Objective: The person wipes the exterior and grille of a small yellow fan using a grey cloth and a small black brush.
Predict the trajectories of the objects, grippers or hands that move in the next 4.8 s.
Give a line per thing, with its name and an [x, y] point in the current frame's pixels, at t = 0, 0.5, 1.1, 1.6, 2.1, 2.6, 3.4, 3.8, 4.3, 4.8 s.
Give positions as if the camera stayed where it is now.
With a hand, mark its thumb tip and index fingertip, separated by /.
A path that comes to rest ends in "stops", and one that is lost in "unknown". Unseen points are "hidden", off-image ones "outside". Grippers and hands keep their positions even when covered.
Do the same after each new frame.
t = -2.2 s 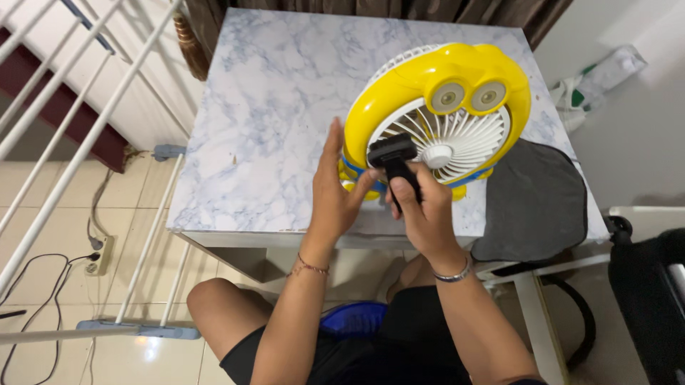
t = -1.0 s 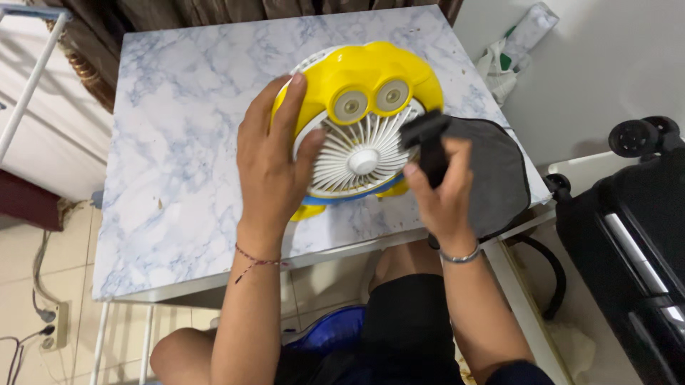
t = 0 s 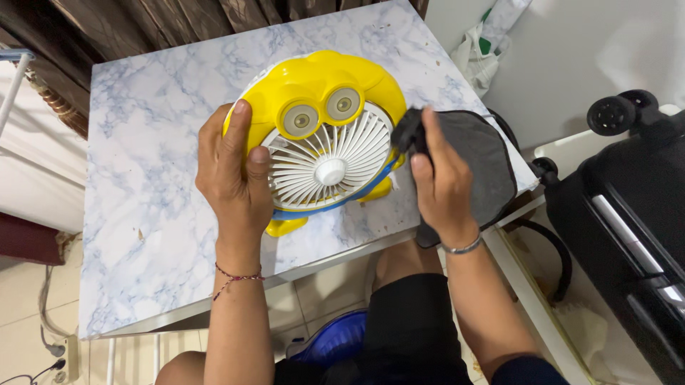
small black brush: [413, 137] [378, 140] [377, 143] [356, 160] [372, 148] [332, 182] [324, 173] [294, 198] [331, 163] [311, 202]
right hand: [417, 153]/[432, 108] [375, 163]/[387, 131] [372, 164]/[384, 135] [356, 177]/[365, 148] [365, 165]/[374, 135] [340, 190]/[342, 163] [318, 193]/[319, 165] [301, 213]/[291, 191] [323, 185]/[321, 156] [317, 222]/[306, 202]

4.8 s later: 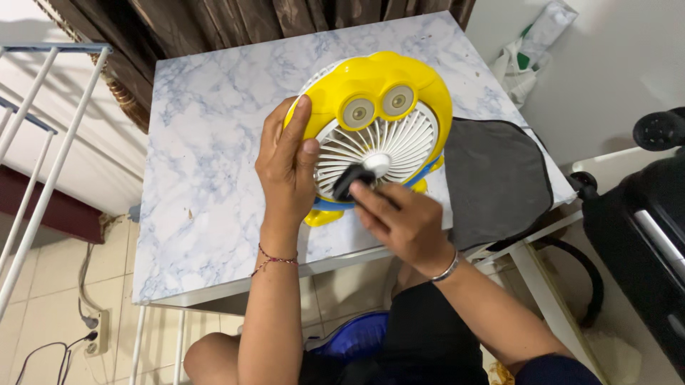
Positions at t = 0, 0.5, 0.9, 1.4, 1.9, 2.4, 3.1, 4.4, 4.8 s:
small black brush: [360, 187] [446, 170] [394, 197] [409, 191] [363, 232] [367, 228] [316, 194] [309, 207] [335, 198]
left hand: [316, 135]/[307, 100] [314, 135]/[304, 100] [313, 136]/[303, 101] [318, 135]/[307, 100] [304, 208]/[276, 174] [292, 210]/[285, 186] stops
right hand: [361, 207]/[357, 185] [430, 183]/[443, 158] [388, 208]/[398, 182] [402, 201]/[413, 175] [364, 248]/[364, 220] [367, 241]/[361, 219] [329, 206]/[311, 190] [321, 219]/[303, 198] [338, 214]/[335, 191]

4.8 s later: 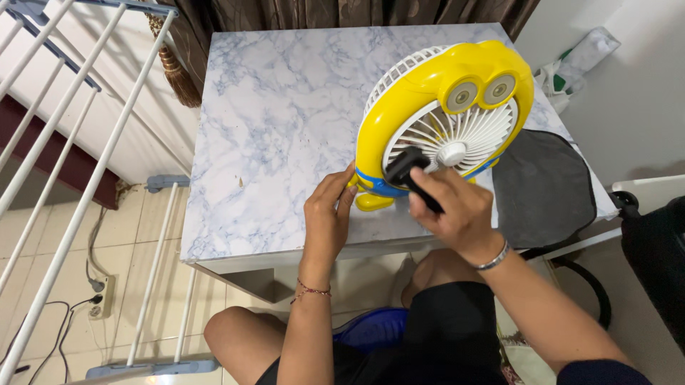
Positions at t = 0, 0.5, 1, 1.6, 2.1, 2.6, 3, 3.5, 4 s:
yellow and blue minion fan: [445, 123] [444, 120] [444, 120] [475, 114] stops
small black brush: [412, 175] [439, 141] [443, 204] [501, 152] [529, 144] [464, 197] [540, 103] [544, 133] [545, 109]
left hand: [354, 186]/[354, 165] [354, 185]/[354, 164] [354, 186]/[355, 160] [445, 110]/[461, 55] [439, 102]/[452, 59] [434, 96]/[450, 60] [434, 101]/[447, 65] [435, 101]/[447, 68] [428, 102]/[443, 69]
right hand: [411, 192]/[415, 169] [431, 160]/[448, 138] [438, 215]/[446, 194] [494, 167]/[512, 145] [522, 160]/[541, 139] [463, 211]/[470, 189] [531, 120]/[550, 91] [536, 145]/[553, 118] [545, 124]/[554, 98]

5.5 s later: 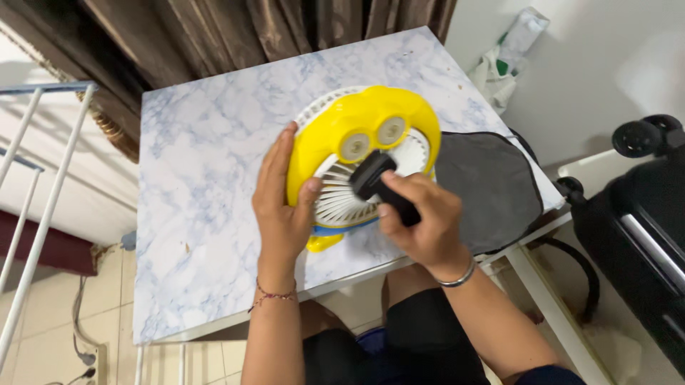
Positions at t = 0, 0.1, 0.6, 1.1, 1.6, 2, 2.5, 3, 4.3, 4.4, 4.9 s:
yellow and blue minion fan: [364, 164] [364, 167] [362, 162] [363, 159] [364, 154] [365, 161] [329, 154] [334, 184] [328, 193] stops
small black brush: [382, 185] [386, 175] [347, 197] [361, 248] [403, 204] [438, 186] [431, 157] [449, 163] [389, 195] [400, 175] [404, 199]
left hand: [319, 175]/[289, 132] [319, 186]/[283, 147] [320, 223]/[274, 184] [322, 220]/[276, 188] [321, 214]/[277, 184] [325, 192]/[282, 155] [268, 167]/[233, 143] [262, 178]/[249, 173] [357, 254]/[352, 226] stops
right hand: [380, 202]/[388, 174] [382, 196]/[396, 165] [347, 215]/[347, 190] [363, 261]/[358, 238] [402, 221]/[410, 194] [416, 202]/[444, 168] [400, 171]/[430, 139] [416, 170]/[437, 145] [398, 203]/[396, 185] [408, 187]/[409, 168] [412, 210]/[414, 192]

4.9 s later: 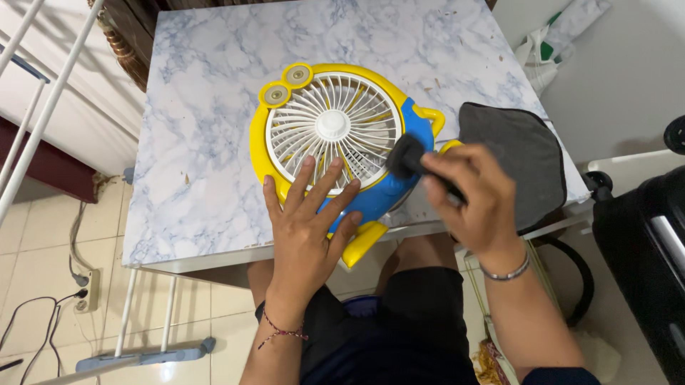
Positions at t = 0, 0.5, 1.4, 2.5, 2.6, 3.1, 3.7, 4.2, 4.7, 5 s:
small black brush: [418, 165] [416, 219] [438, 221] [434, 221] [447, 205] [432, 195] [443, 163] [429, 169] [419, 186] [422, 188]
left hand: [358, 217]/[358, 186] [358, 216]/[358, 184] [405, 240]/[389, 181] [405, 242]/[388, 182] [405, 242]/[389, 184] [402, 240]/[387, 183] [404, 240]/[387, 186] [402, 238]/[387, 184] [395, 239]/[365, 172] [321, 212]/[329, 172]
right hand: [424, 177]/[430, 158] [415, 236]/[430, 215] [444, 242]/[447, 215] [441, 235]/[444, 214] [449, 216]/[453, 197] [439, 207]/[435, 183] [448, 176]/[447, 154] [439, 182]/[433, 160] [426, 200]/[420, 174] [430, 201]/[420, 180]

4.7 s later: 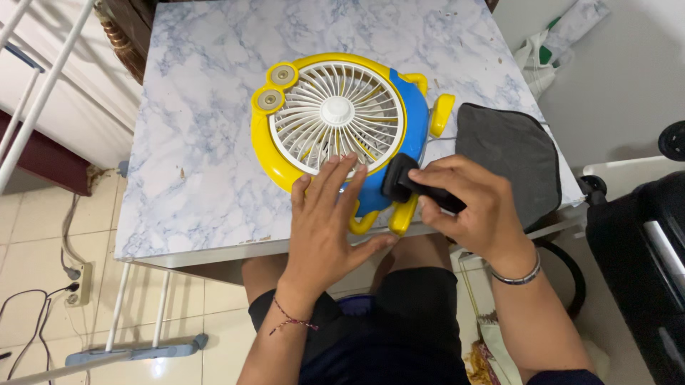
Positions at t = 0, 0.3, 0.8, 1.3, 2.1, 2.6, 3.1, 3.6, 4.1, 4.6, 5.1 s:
yellow and blue minion fan: [340, 134] [339, 134] [338, 136] [321, 136] [338, 147] [341, 144] [346, 144] [342, 148] stops
small black brush: [415, 184] [418, 187] [362, 175] [392, 173] [419, 175] [427, 160] [411, 182] [417, 166] [408, 167] [405, 171] [388, 121]
left hand: [389, 238]/[361, 168] [315, 208]/[325, 167] [332, 214]/[317, 173] [345, 217]/[340, 186] [388, 221]/[363, 193] [367, 217]/[361, 192] [349, 199]/[350, 186] [325, 189]/[326, 170] [329, 234]/[328, 219] [318, 204]/[326, 180] [314, 180]/[326, 155]
right hand: [421, 198]/[417, 172] [426, 200]/[416, 178] [372, 185]/[358, 165] [405, 186]/[393, 164] [427, 190]/[422, 164] [428, 170]/[430, 148] [412, 197]/[411, 173] [425, 178]/[420, 153] [411, 179]/[409, 155] [409, 185]/[405, 158] [396, 138]/[392, 110]

